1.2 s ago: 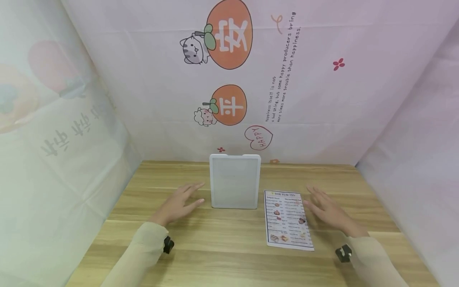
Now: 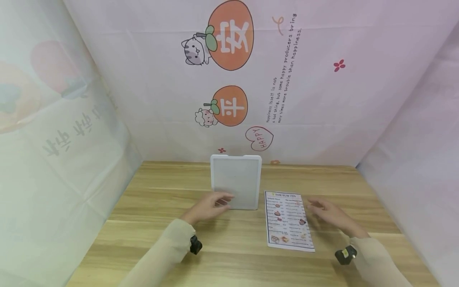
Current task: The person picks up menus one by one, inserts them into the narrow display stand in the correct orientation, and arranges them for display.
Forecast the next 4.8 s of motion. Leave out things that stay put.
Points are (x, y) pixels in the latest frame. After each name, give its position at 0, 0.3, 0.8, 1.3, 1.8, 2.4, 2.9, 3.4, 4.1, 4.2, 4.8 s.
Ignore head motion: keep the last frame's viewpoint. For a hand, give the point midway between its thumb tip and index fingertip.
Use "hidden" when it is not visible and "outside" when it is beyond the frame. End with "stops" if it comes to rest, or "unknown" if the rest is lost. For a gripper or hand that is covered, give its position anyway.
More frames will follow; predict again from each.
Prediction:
left hand: (236, 202) (241, 204) (254, 207) (262, 208) (267, 209) (269, 209) (270, 209) (271, 209) (274, 211) (275, 210) (275, 206)

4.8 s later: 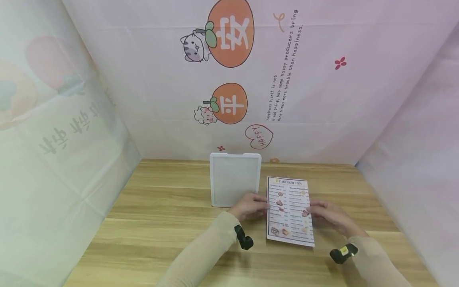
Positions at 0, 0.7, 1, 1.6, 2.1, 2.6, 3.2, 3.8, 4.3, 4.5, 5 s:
printed dim sum menu sheet: (289, 210) (289, 201) (289, 199) (285, 193) (280, 186) (273, 177) (266, 163) (260, 147) (255, 135) (253, 130) (247, 122)
left hand: (275, 204) (274, 199) (274, 196) (270, 189) (263, 183) (256, 174) (249, 161) (242, 146) (237, 135) (234, 131) (228, 123)
right hand: (311, 207) (311, 199) (312, 199) (311, 192) (305, 185) (297, 176) (290, 163) (284, 147) (280, 134) (278, 130) (272, 122)

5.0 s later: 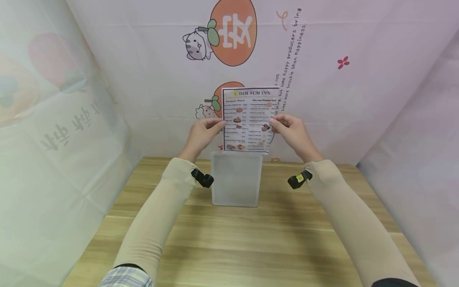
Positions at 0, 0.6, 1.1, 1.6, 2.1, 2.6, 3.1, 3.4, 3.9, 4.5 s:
printed dim sum menu sheet: (249, 121) (246, 119) (245, 119) (244, 119) (241, 121) (239, 124) (239, 127) (239, 129) (239, 133) (239, 136)
left hand: (230, 122) (227, 121) (227, 121) (226, 122) (224, 123) (222, 125) (221, 128) (222, 131) (222, 134) (222, 138)
right hand: (274, 121) (271, 119) (270, 118) (269, 119) (267, 120) (264, 122) (264, 126) (264, 129) (264, 132) (263, 136)

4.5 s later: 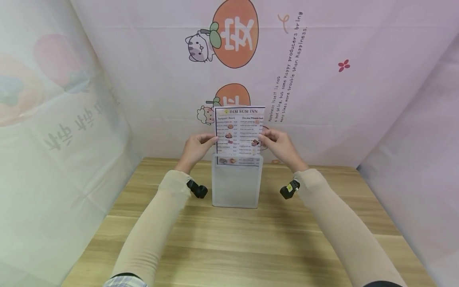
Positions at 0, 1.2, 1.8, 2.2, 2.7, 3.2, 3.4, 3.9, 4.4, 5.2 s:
printed dim sum menu sheet: (239, 137) (238, 144) (238, 148) (238, 149) (238, 150) (238, 151) (238, 151) (238, 151) (238, 152) (238, 156)
left hand: (223, 138) (223, 145) (223, 148) (222, 150) (222, 151) (222, 151) (222, 147) (222, 144) (221, 145) (221, 149)
right hand: (263, 137) (262, 144) (262, 148) stops

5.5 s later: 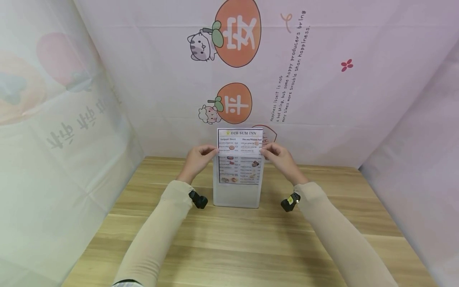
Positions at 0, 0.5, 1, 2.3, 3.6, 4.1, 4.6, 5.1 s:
printed dim sum menu sheet: (240, 157) (240, 159) (240, 159) (240, 160) (239, 165) stops

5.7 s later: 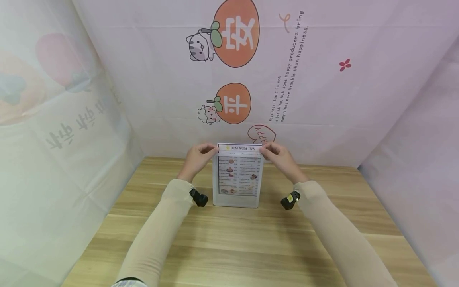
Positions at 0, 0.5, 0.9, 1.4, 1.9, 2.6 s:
left hand: (223, 149) (223, 151) (223, 149) (228, 140) (231, 140) (230, 144)
right hand: (265, 150) (265, 152) (265, 151) (262, 142) (261, 141) (260, 145)

